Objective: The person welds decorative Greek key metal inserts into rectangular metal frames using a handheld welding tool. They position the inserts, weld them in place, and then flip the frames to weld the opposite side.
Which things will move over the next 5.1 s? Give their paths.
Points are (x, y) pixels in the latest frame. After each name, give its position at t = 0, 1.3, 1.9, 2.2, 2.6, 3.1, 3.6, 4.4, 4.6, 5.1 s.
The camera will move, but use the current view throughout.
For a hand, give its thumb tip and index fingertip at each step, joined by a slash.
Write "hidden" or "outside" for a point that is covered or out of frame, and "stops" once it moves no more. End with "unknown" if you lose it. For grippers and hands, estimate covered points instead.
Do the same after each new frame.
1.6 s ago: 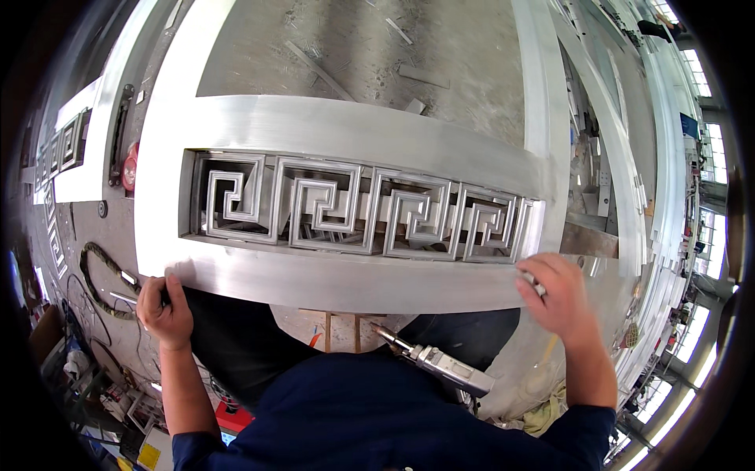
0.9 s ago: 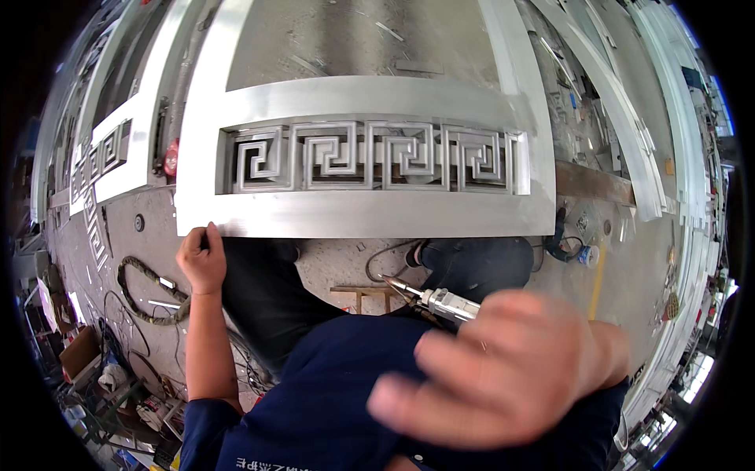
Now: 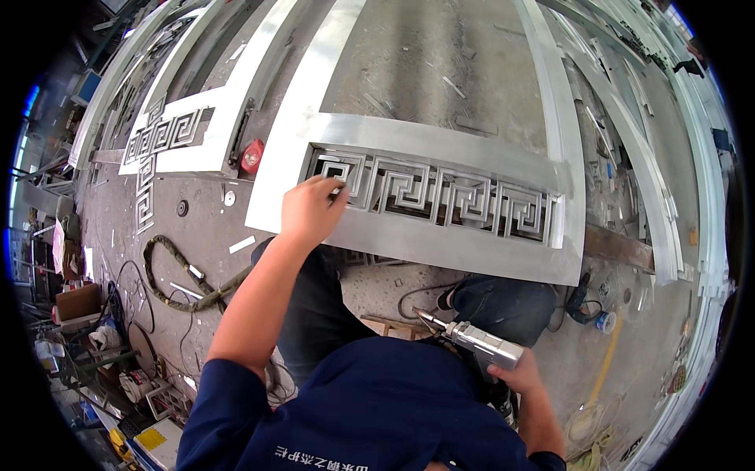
metal frame with Greek key panel: (427, 144) (427, 144) (433, 138) (438, 113) (435, 109) (424, 111) (415, 105) (397, 101) (402, 103) (395, 102)
left hand: (344, 190)/(340, 189) (393, 285)/(391, 279) (388, 249)/(404, 242) (382, 274)/(411, 241) (393, 288)/(415, 243) (394, 305)/(417, 254) (398, 309)/(420, 257) (415, 301)/(430, 250) stops
right hand: (485, 371)/(490, 349) (487, 373)/(492, 348) (521, 333)/(526, 317) (509, 324)/(523, 298) (485, 257)/(499, 218) (485, 223)/(471, 205) (438, 230)/(428, 204) (418, 245)/(409, 218) (419, 249)/(412, 222) (419, 262)/(410, 234)

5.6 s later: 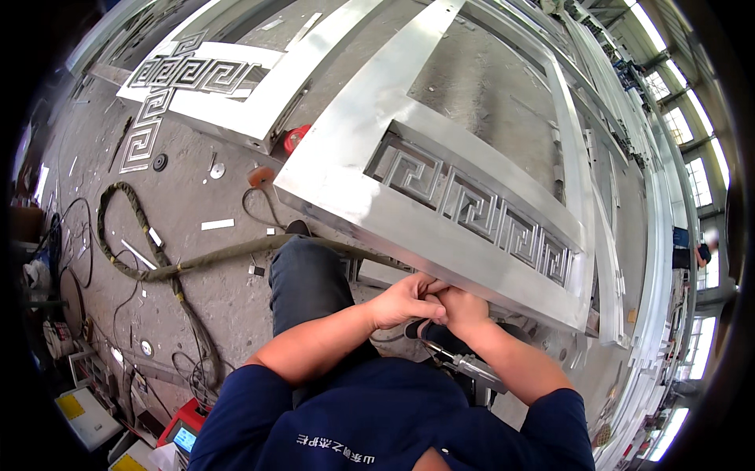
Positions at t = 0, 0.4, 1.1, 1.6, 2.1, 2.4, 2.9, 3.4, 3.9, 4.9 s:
metal frame with Greek key panel: (478, 151) (480, 157) (467, 179) stops
handheld welding gun: (477, 370) (477, 370) (477, 370) (477, 370) (477, 370) (477, 370) (477, 370) (477, 370) (462, 390) (503, 206)
bunch of metal bars and shims: (389, 277) (472, 315) (595, 258) (590, 201) (418, 128) (371, 144) (386, 129) (401, 143) stops
left hand: (441, 314)/(457, 284) (430, 297)/(441, 280) (410, 285)/(417, 272) (403, 321)/(399, 316) (408, 324)/(402, 317) (405, 328)/(398, 319) (401, 325)/(395, 318) (392, 321)/(382, 310) (382, 302)/(373, 285) (315, 285)/(309, 289)
right hand: (433, 308)/(432, 283) (477, 325)/(476, 307) (592, 306)/(605, 273) (586, 235)/(591, 211) (459, 161)/(454, 132) (365, 162)/(369, 140) (397, 152)/(415, 135) (522, 295)/(515, 290) (456, 409)/(454, 390) (501, 235)/(518, 211)

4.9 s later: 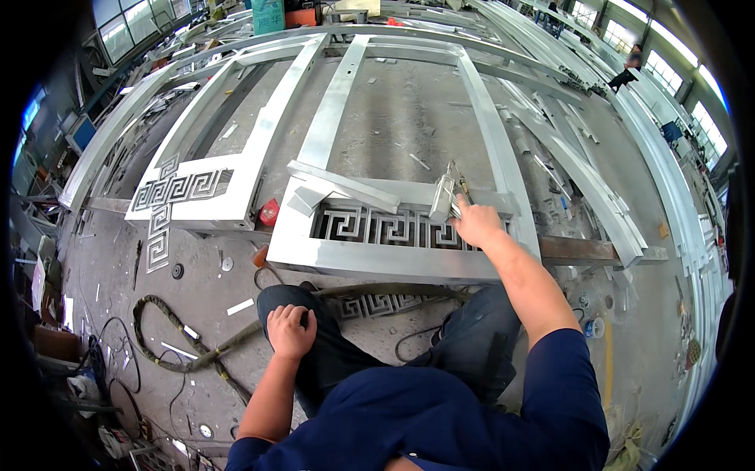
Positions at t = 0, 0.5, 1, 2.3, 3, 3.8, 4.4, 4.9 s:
wooden stool with orange woven seat: hidden hidden hidden (383, 387) (346, 408) (252, 347) (201, 313) (204, 343)
left hand: (309, 312)/(305, 316) (313, 310)/(308, 314) (295, 317)/(291, 321) (277, 347)/(272, 346) (249, 378)/(247, 383) (166, 345)/(163, 342) (133, 291)/(131, 290) (138, 292)/(136, 293)
right hand: (453, 221)/(461, 196) (446, 246)/(453, 223) unknown

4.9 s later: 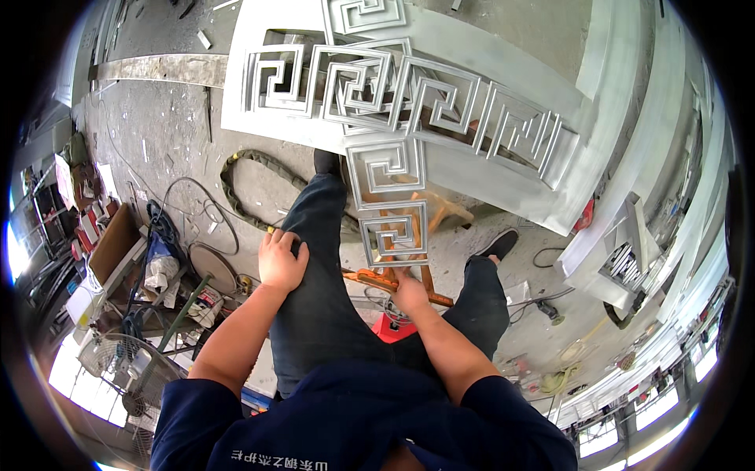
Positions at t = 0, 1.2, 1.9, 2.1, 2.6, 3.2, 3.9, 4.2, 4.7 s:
wooden stool with orange woven seat: (401, 268) (399, 267) (421, 198) (419, 207) stops
Greek key metal insert: (380, 135) (380, 135) (380, 135) (380, 135) (380, 135) (380, 135) (379, 127) (380, 124) (381, 119)
left hand: (304, 246)/(297, 244) (298, 216)/(294, 213) (292, 163)/(288, 172) (291, 157)/(289, 166) (310, 149)/(304, 156) (294, 160)/(289, 163) (369, 136)/(371, 140) (370, 138)/(372, 138) (375, 139)/(379, 138)
right hand: (394, 291)/(395, 269) (398, 248)/(400, 238) (416, 198)/(422, 188) (441, 224)/(450, 210) (481, 306)/(487, 307) (504, 276)/(509, 276) (522, 252)/(524, 253) (528, 236)/(540, 233) (456, 130)/(482, 59)

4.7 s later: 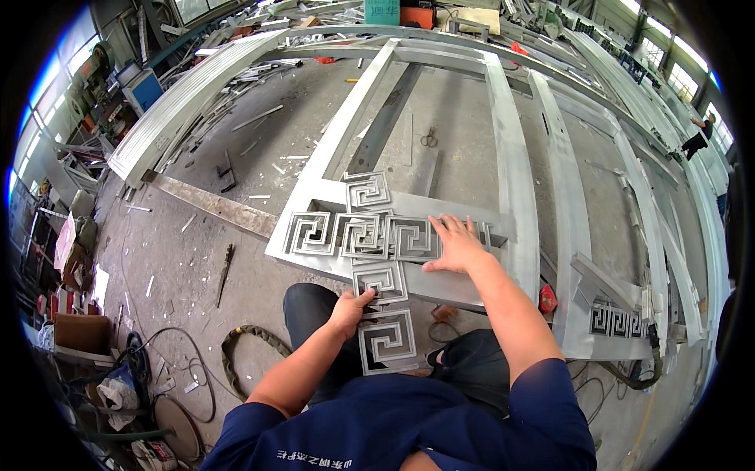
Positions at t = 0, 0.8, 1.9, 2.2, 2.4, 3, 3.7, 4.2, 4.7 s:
Greek key metal insert: (376, 265) (367, 260) (293, 171) (314, 170) (315, 167) (325, 147) stops
Greek key metal insert: (389, 238) (507, 188) (503, 180) (506, 181) (507, 182) (508, 185) (510, 210) stops
left hand: (371, 288)/(374, 291) (362, 287)/(365, 290) (281, 174)/(275, 183) (313, 198)/(284, 175) (316, 194)/(289, 173) (356, 235)/(351, 215) (338, 397)/(329, 392) (391, 401)/(381, 394) (459, 427)/(457, 416)
right hand: (427, 271)/(434, 219) (496, 227)/(525, 216) (508, 234)/(533, 224) (509, 237)/(534, 227) unknown

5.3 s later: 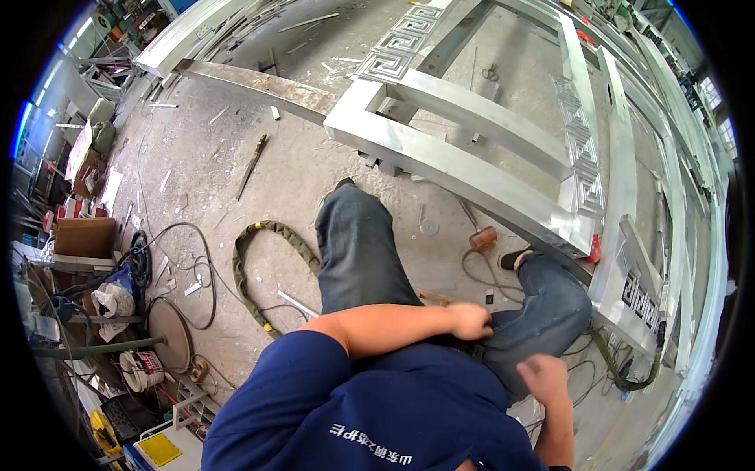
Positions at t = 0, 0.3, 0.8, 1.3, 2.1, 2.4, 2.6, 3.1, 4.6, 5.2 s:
metal frame with empty slot: (484, 115) (484, 115) (484, 115) (484, 115) (490, 122) (478, 120) (478, 117) (459, 116) (446, 98) (446, 104)
wooden stool with orange woven seat: (436, 300) (440, 305) (414, 313) (410, 294) hidden hidden hidden hidden hidden hidden
left hand: (485, 335)/(477, 330) (457, 322)/(439, 316) (442, 325)/(415, 326) (413, 289)/(399, 278) (446, 197)/(454, 156) (421, 188)/(435, 148) (414, 187)/(433, 147) (407, 184)/(425, 143) (394, 165)/(411, 124) (403, 179)/(418, 139)
right hand: (523, 368)/(531, 369) (553, 311)/(563, 303) (552, 290)/(558, 286) (537, 281)/(543, 280) (539, 244)/(554, 211) (531, 238)/(537, 214) (528, 236)/(535, 215) (603, 315)/(601, 328) (578, 311)/(576, 314) (584, 315)/(582, 320)

